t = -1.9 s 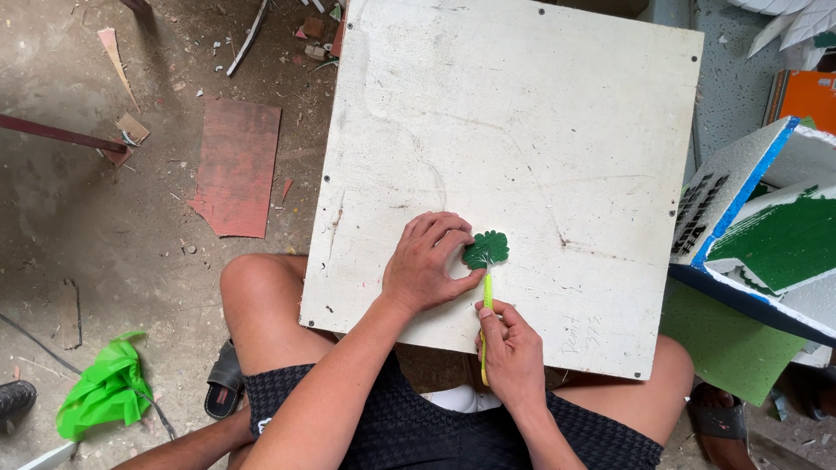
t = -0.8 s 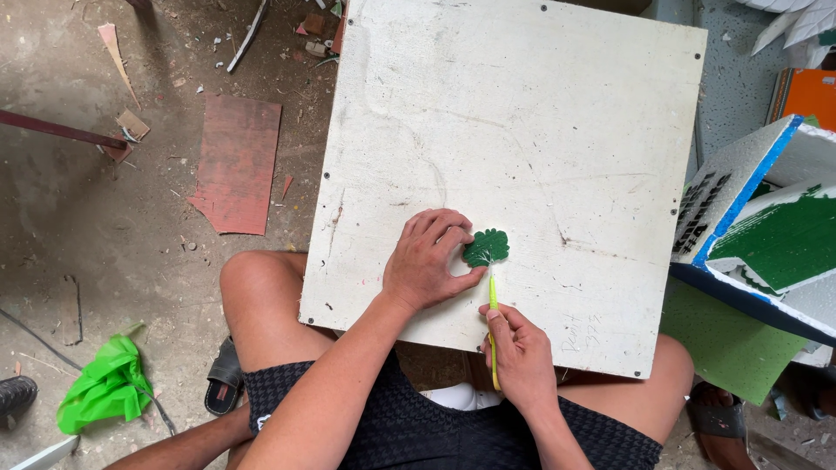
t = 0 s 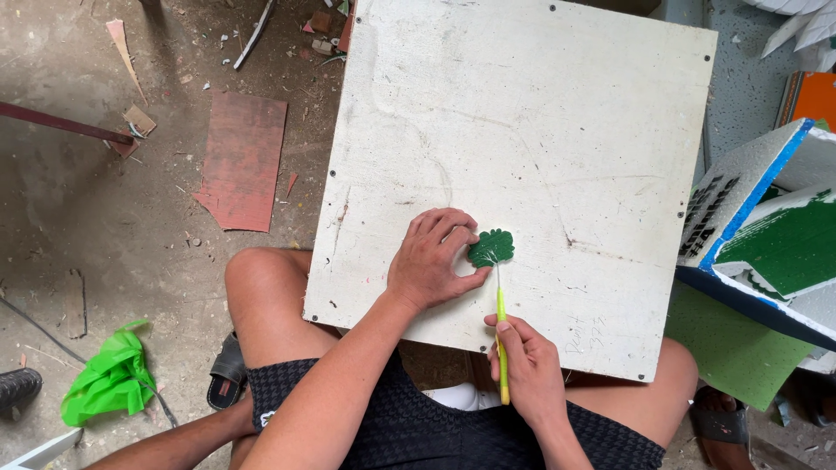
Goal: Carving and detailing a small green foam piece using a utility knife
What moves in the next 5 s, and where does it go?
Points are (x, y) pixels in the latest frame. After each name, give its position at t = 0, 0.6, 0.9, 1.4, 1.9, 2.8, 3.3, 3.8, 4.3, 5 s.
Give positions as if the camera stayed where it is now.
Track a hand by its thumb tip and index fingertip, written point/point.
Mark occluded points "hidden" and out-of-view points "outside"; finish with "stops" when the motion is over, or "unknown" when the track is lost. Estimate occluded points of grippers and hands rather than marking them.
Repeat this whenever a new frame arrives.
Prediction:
yellow-green utility knife: (502, 336) (511, 326) (508, 324) (506, 322) (509, 335) (494, 326) (518, 330) (529, 247) stops
left hand: (488, 265)/(471, 242) (481, 263)/(477, 234) (480, 262)/(476, 234) (481, 262)/(476, 234) (483, 262)/(477, 233) (484, 263)/(477, 232) (484, 262)/(478, 233) (484, 265)/(488, 230) (495, 319)/(490, 295) (498, 263)/(493, 255)
right hand: (503, 321)/(479, 322) (518, 311)/(491, 306) (515, 308)/(486, 304) (512, 306)/(484, 305) (515, 319)/(488, 316) (497, 308)/(479, 307) (525, 317)/(501, 313) (512, 249)/(536, 256) stops

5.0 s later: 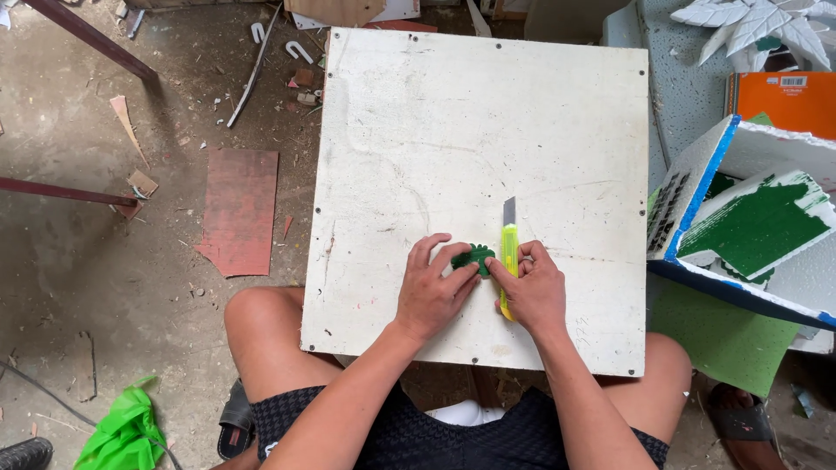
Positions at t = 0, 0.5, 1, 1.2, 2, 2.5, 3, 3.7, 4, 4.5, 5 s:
yellow-green utility knife: (509, 257) (508, 256) (508, 254) (515, 254) (479, 329) (477, 325) (475, 324) stops
left hand: (480, 276)/(475, 269) (461, 274)/(445, 281) (466, 280)/(460, 246) (468, 274)/(459, 241) stops
right hand: (490, 260)/(512, 262) (487, 260)/(509, 262) (490, 259)/(512, 260) (501, 252)/(514, 253) (487, 308)/(467, 321) (485, 301)/(465, 318) (483, 299)/(463, 317) (484, 297)/(463, 313) (481, 296)/(462, 313) stops

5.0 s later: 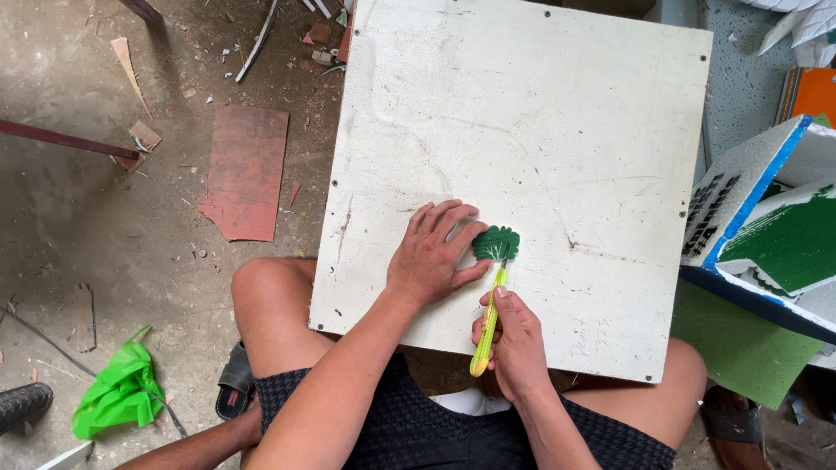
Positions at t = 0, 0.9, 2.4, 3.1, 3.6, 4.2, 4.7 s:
yellow-green utility knife: (491, 316) (486, 327) (499, 313) (495, 317) (494, 338) (506, 314) (505, 314)
right hand: (501, 287)/(482, 304) (494, 301)/(476, 317) (509, 290)/(485, 304) (504, 292)/(483, 306) (502, 313)/(481, 328) (513, 290)/(491, 307) (512, 287)/(490, 306)

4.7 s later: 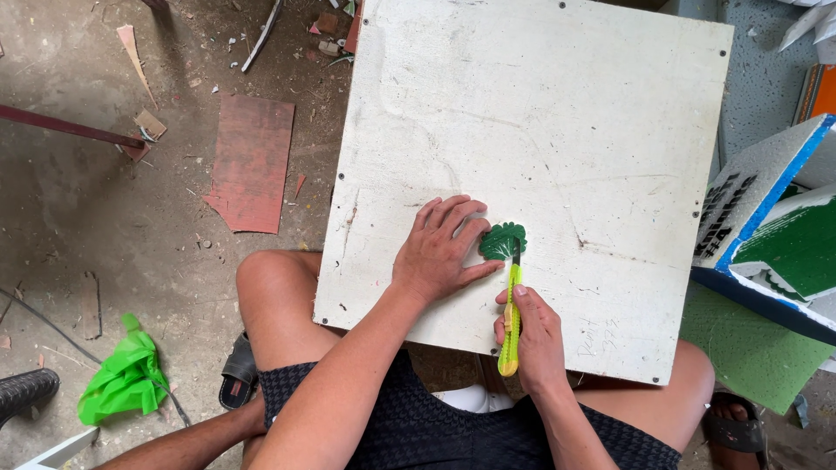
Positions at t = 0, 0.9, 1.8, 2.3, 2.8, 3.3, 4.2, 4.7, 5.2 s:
yellow-green utility knife: (512, 312) (511, 313) (510, 320) (509, 326) (526, 319) (525, 314) (523, 320) (496, 347) (523, 320)
right hand: (520, 285)/(497, 303) (510, 285)/(497, 307) (510, 294)/(496, 317) (508, 301)/(494, 322) (533, 298)/(503, 307) (529, 290)/(501, 305) (531, 301)/(505, 312) (497, 330)/(487, 342) (527, 299)/(499, 307)

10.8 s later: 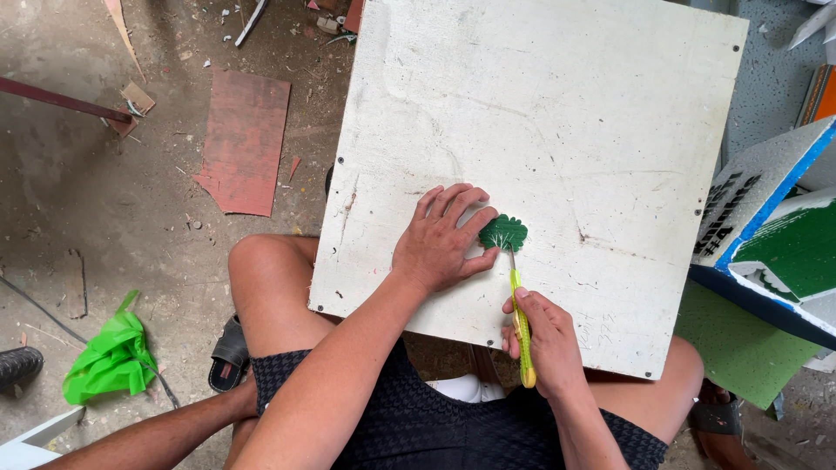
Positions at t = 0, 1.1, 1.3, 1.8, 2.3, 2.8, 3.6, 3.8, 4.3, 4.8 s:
yellow-green utility knife: (521, 319) (523, 322) (528, 316) (542, 311) (542, 309) (540, 309) (538, 313) (538, 313) (535, 313) (543, 315)
right hand: (519, 290)/(503, 315) (525, 292)/(501, 316) (532, 289)/(503, 308) (543, 289)/(517, 303) (542, 287)/(517, 307) (539, 287)/(516, 308) (533, 284)/(513, 313) (532, 282)/(511, 312) (531, 282)/(511, 313) (538, 283)/(515, 314)

